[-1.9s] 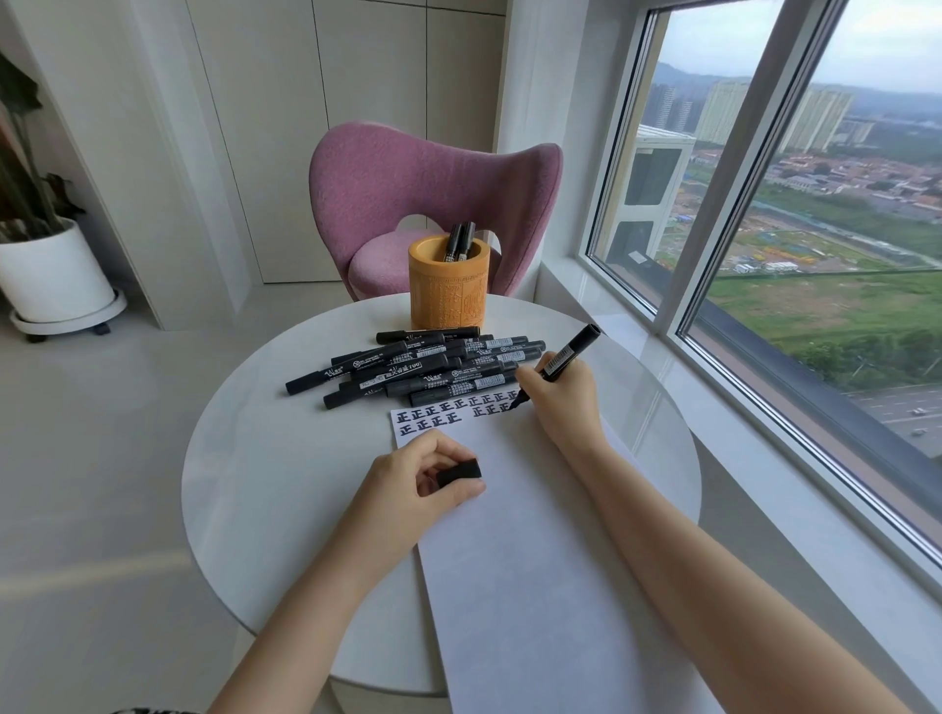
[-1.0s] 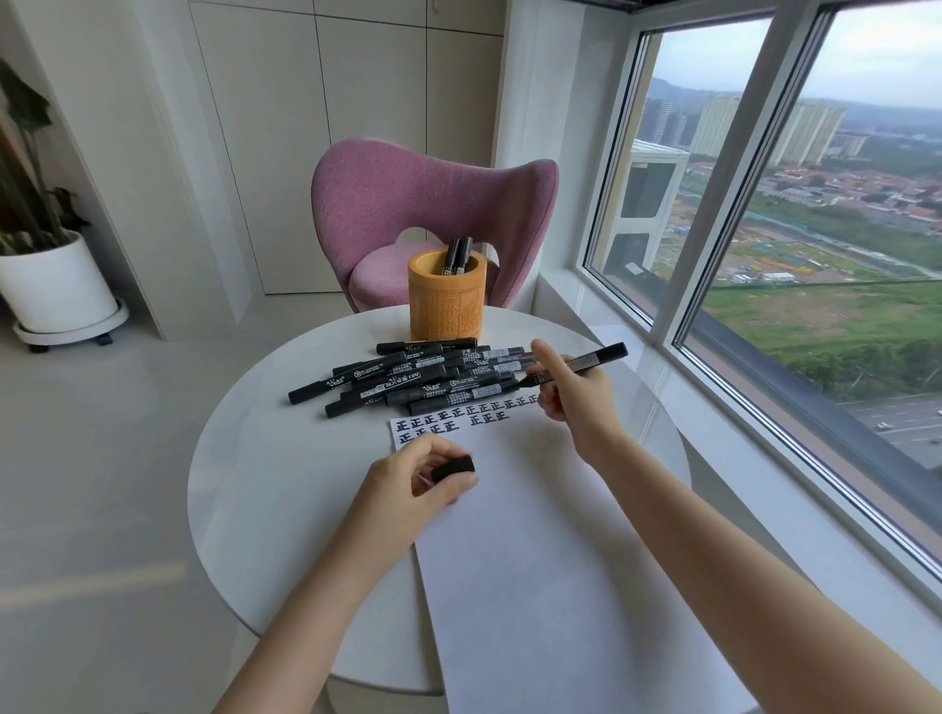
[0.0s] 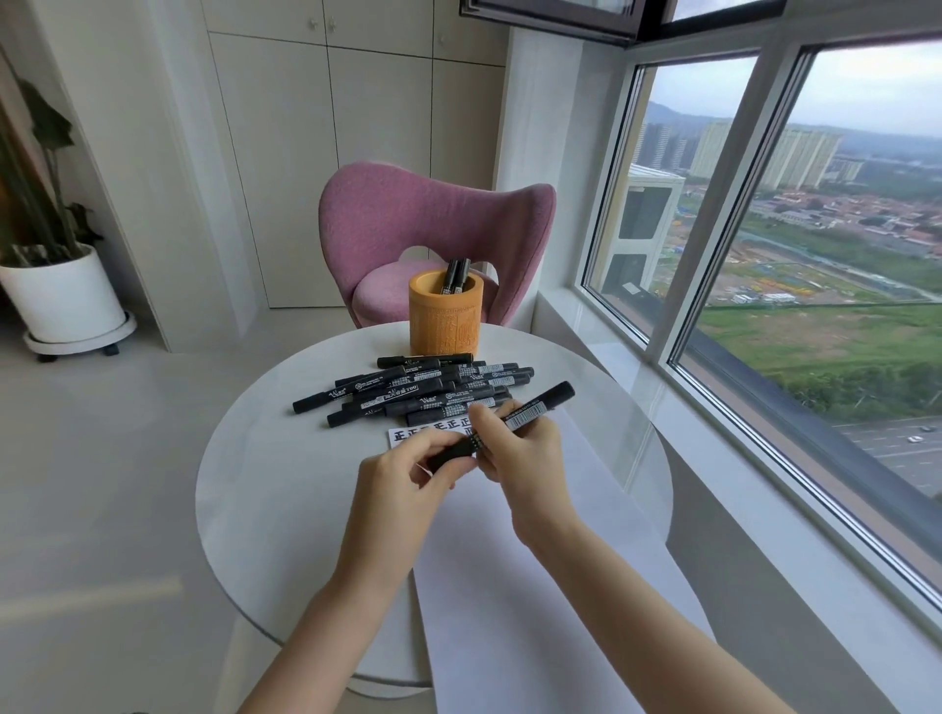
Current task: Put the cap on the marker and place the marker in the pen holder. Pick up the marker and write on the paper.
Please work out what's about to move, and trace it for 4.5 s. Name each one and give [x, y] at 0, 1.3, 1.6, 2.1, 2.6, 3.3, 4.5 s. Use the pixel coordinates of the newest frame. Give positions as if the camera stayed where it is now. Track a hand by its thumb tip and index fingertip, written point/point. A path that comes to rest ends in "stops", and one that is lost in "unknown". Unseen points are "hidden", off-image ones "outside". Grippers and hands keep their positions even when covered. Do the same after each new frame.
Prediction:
black marker: [500, 427] [481, 277] [472, 241] [457, 271] [459, 272] [459, 272] hidden
black marker: [395, 395] [395, 395] [395, 395] [395, 395] [388, 399] [409, 391] [550, 394]
black marker cap: [446, 456] [465, 319] [451, 278] hidden hidden hidden hidden
black marker cap: hidden hidden hidden hidden [347, 414] [367, 411] [433, 453]
left hand: [473, 461]/[478, 443] [407, 413]/[416, 425] [400, 413]/[413, 423] [389, 411]/[397, 409] [346, 432]/[351, 403] [376, 416]/[376, 399] [455, 441]/[467, 440]
right hand: [475, 414]/[497, 438] [477, 273]/[499, 247] [479, 249]/[501, 202] [467, 276]/[470, 247] [462, 391]/[443, 391] [450, 403]/[448, 406] [523, 379]/[515, 393]

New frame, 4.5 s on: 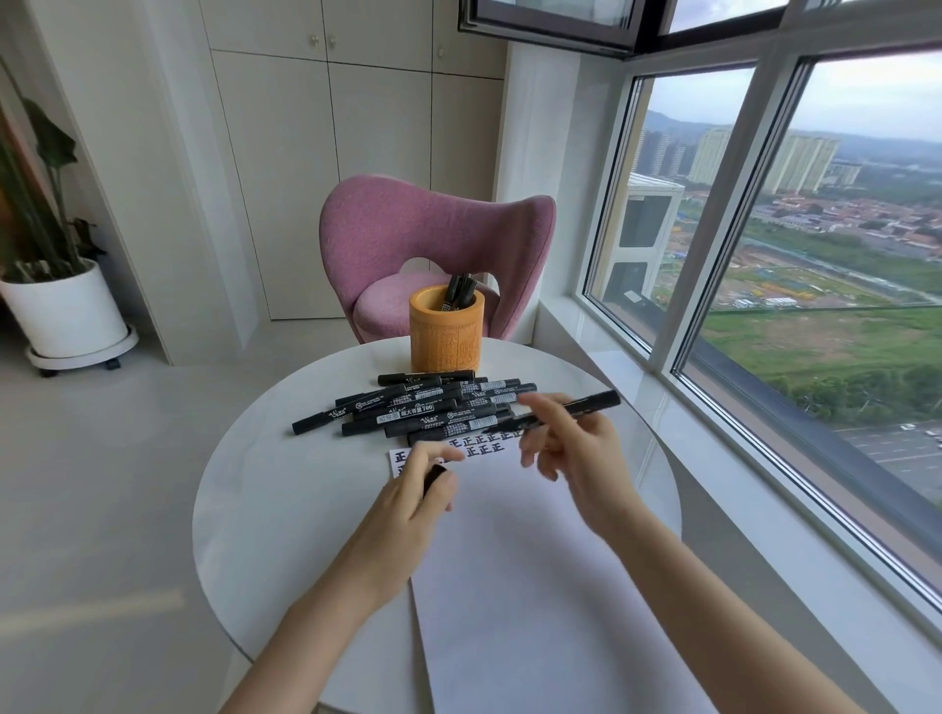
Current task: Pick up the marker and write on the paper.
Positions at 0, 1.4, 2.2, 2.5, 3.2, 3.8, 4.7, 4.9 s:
black marker cap: [434, 478] [463, 512] stops
left hand: [457, 465]/[469, 465] [487, 521]/[483, 507] stops
right hand: [526, 400]/[518, 414] [529, 411]/[542, 422] stops

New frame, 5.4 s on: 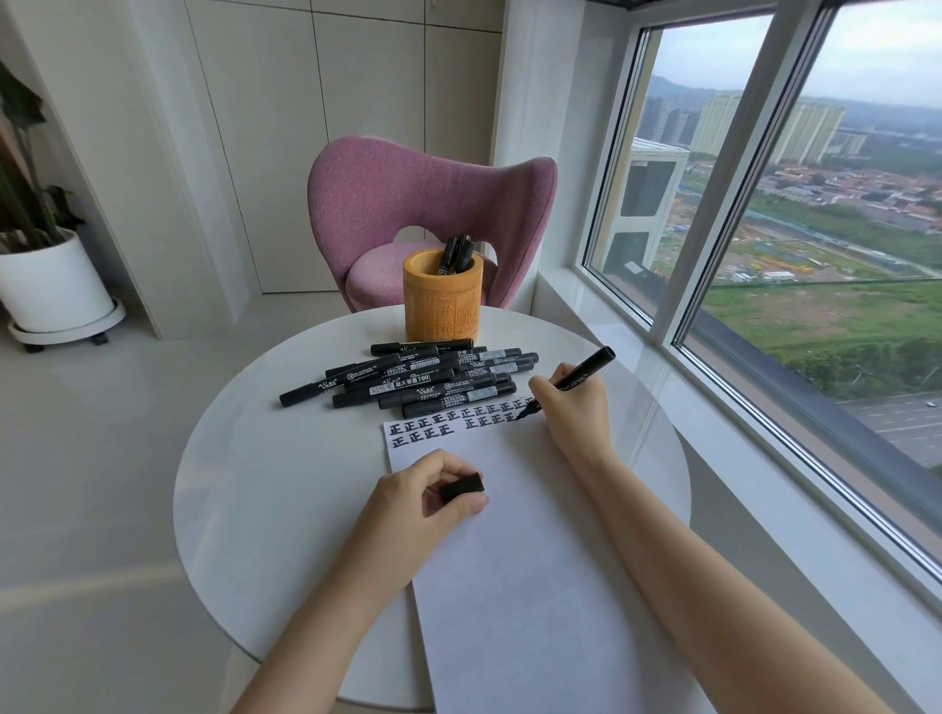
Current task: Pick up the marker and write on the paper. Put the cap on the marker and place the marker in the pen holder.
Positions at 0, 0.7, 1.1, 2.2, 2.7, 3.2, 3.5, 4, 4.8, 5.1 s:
black marker: [567, 383] [571, 370] [555, 396] [443, 411] [459, 351] [476, 216] [456, 244] [450, 253] [450, 253] hidden
black marker: [437, 390] [437, 390] [437, 390] [437, 390] [437, 390] [437, 390] [437, 390] [437, 390] [448, 377] [458, 389]
black marker cap: [462, 487] [451, 465] [443, 454] [392, 435] hidden hidden hidden hidden hidden hidden
left hand: [485, 497]/[481, 482] [473, 472]/[470, 460] [468, 461]/[452, 444] [419, 426]/[422, 428] [435, 395]/[433, 403] [412, 414]/[420, 406] [408, 414]/[416, 404] [392, 416]/[400, 394] [395, 418]/[385, 381] [429, 405]/[420, 385]
right hand: [540, 386]/[560, 394] [527, 355]/[560, 380] [521, 370]/[545, 405] [484, 373]/[506, 420] [450, 359]/[461, 352] [484, 211]/[508, 171] [462, 243]/[464, 217] [454, 321]/[448, 324] [464, 376]/[466, 371] [474, 376]/[476, 382]

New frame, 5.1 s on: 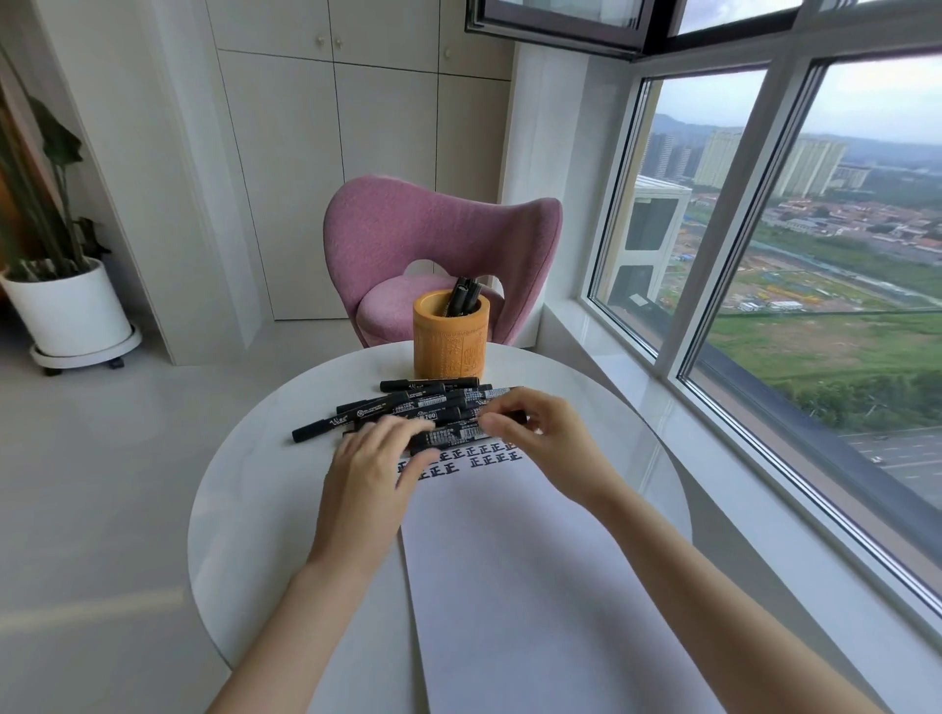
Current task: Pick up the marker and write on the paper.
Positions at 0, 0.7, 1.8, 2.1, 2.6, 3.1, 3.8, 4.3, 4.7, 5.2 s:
black marker: [464, 431] [500, 451] [574, 417] stops
black marker cap: [422, 442] [448, 487] [458, 521] stops
left hand: [436, 447]/[427, 425] [493, 465]/[487, 487] [482, 527]/[490, 509] stops
right hand: [480, 418]/[481, 424] [488, 426]/[503, 449] [547, 414]/[561, 430] [548, 422]/[557, 431] [544, 421]/[558, 432] [548, 422]/[572, 432] [546, 426]/[566, 435] stops

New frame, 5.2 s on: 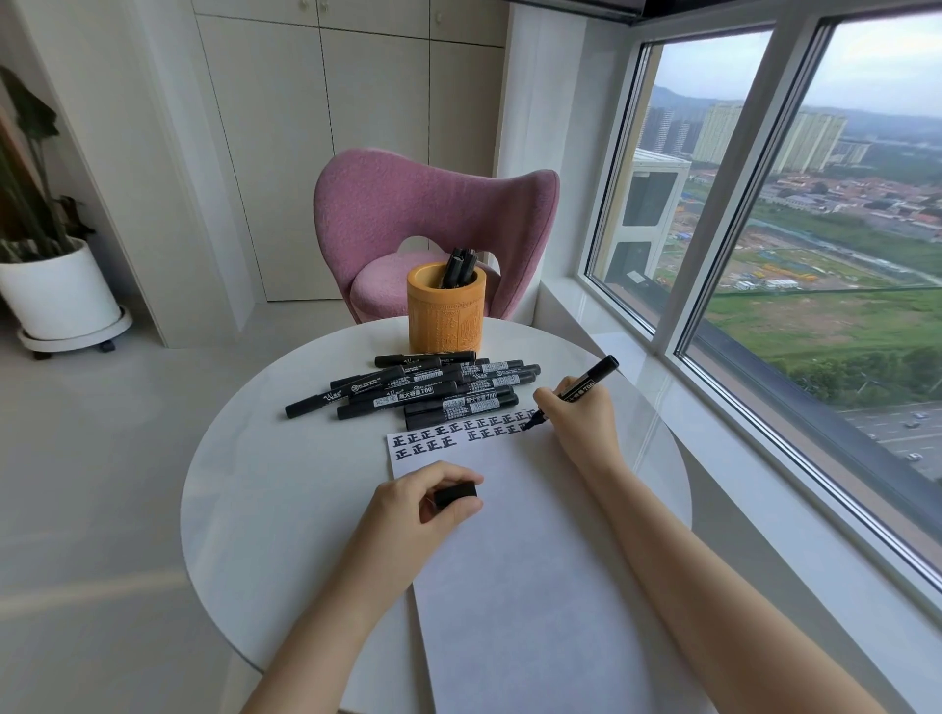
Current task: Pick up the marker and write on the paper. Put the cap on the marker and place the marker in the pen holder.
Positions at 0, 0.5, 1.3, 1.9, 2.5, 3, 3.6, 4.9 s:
black marker: [573, 392] [573, 392] [579, 390] [576, 382] [537, 427] [507, 443] [446, 416] [446, 260]
black marker cap: [455, 493] [455, 494] [455, 494] [442, 471] [454, 467] [449, 467] [394, 431] hidden
left hand: [479, 499]/[486, 483] [479, 501]/[486, 483] [478, 503]/[485, 485] [464, 475]/[461, 449] [477, 474]/[464, 459] [479, 476]/[467, 468] [423, 422]/[421, 422] [359, 412]/[370, 405]
right hand: [542, 397]/[565, 408] [543, 398]/[560, 409] [551, 397]/[567, 404] [528, 364]/[561, 398] [499, 410]/[531, 441] [481, 429]/[512, 451] [470, 401]/[492, 435] [446, 257]/[447, 230]

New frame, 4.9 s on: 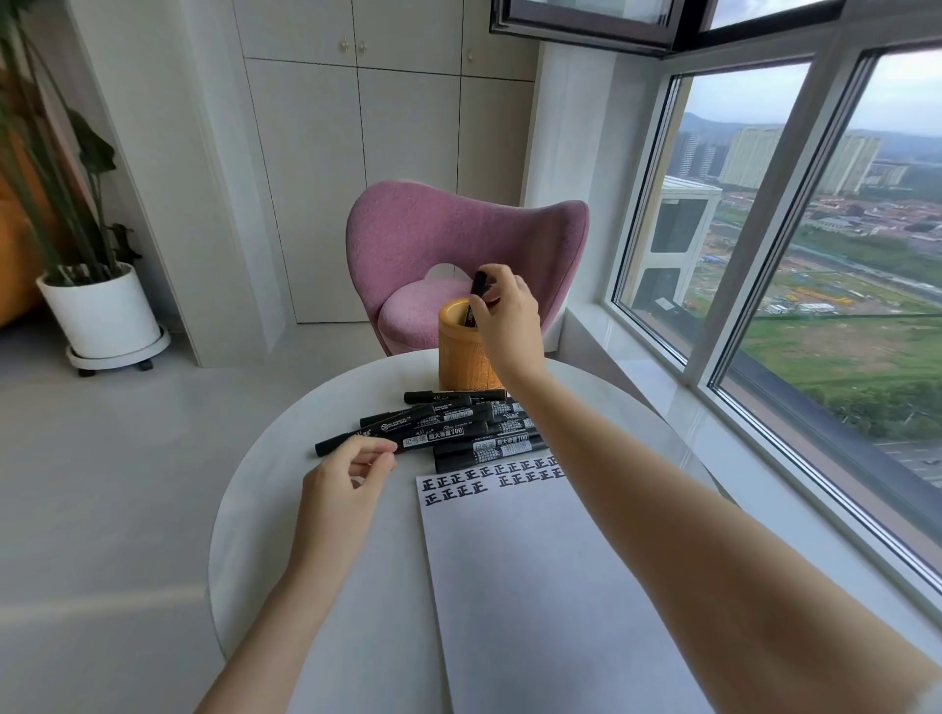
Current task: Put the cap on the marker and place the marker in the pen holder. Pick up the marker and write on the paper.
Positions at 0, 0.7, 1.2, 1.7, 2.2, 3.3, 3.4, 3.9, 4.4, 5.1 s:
black marker: [372, 431] [381, 428] [427, 419] [535, 477] [561, 475] [625, 433] stops
black marker cap: hidden [342, 440] [375, 437] [485, 506] [473, 529] [492, 557] stops
left hand: [389, 455]/[401, 448] [340, 453]/[341, 425] [394, 443]/[394, 423] [508, 489]/[513, 509] [511, 510]/[512, 505] [521, 566]/[530, 549] stops
right hand: [479, 296]/[480, 269] [498, 371]/[490, 357] [469, 425]/[466, 440] [495, 468]/[514, 495] [534, 457]/[534, 480] [592, 437]/[600, 448] stops

